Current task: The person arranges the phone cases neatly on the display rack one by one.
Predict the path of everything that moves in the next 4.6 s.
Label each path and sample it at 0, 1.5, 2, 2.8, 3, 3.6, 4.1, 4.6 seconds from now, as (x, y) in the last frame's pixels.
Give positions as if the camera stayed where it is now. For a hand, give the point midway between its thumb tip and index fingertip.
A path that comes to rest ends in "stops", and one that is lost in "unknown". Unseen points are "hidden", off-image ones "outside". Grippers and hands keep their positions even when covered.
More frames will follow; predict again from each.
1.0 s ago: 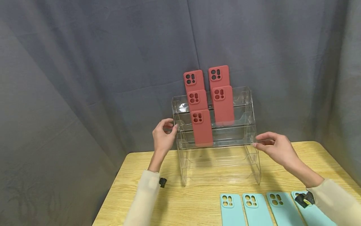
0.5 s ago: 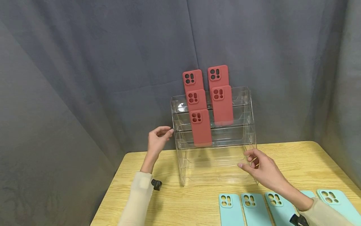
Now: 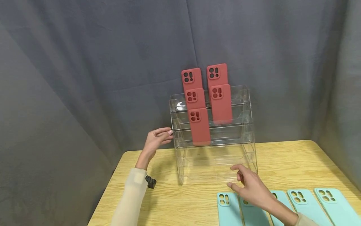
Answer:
mint green phone case: (230, 213) (228, 212) (227, 211) (225, 210) (225, 208) (228, 189) (228, 153) (227, 124)
right hand: (226, 173) (217, 198) (213, 196) (211, 193) (209, 190) (214, 165) (216, 137) (214, 114)

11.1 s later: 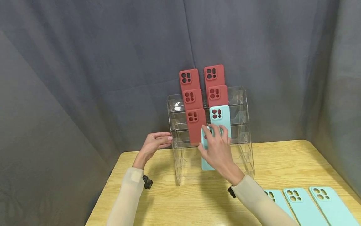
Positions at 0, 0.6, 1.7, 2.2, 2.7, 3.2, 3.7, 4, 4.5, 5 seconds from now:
mint green phone case: (212, 148) (202, 141) (199, 145) stops
right hand: (201, 133) (192, 129) (189, 133) (189, 135) (190, 135) (201, 140) (224, 158) (239, 171) (255, 187) (256, 191)

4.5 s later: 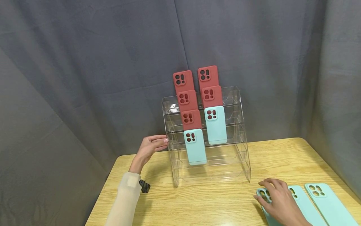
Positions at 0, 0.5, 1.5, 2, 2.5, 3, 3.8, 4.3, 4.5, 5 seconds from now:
mint green phone case: (275, 210) (274, 209) (274, 211) (267, 206) (249, 191) (236, 167) (220, 136) (219, 140) (219, 143) (219, 144)
right hand: (252, 186) (253, 190) (253, 192) (245, 183) (232, 166) (223, 147) (210, 122) (208, 127) (208, 130) (207, 132)

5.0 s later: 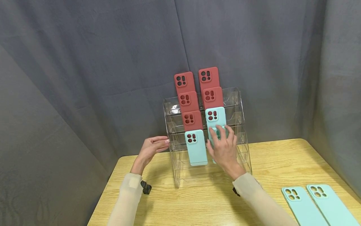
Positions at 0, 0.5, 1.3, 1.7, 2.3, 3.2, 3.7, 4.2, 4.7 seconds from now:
mint green phone case: (303, 208) (303, 208) (303, 208) (303, 208) (303, 208) (302, 208) (289, 204) (265, 199) (235, 178)
right hand: (208, 133) (208, 133) (237, 159) (267, 178) (280, 193) (277, 190) (265, 180) (244, 172) (221, 157)

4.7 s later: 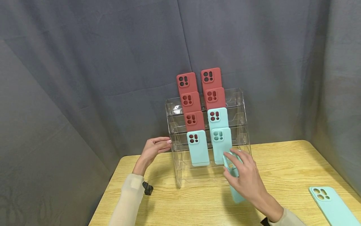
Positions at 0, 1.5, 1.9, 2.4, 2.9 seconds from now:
mint green phone case: (237, 178) (203, 165) stops
right hand: (223, 158) (193, 151) (192, 153) (192, 153) (207, 152)

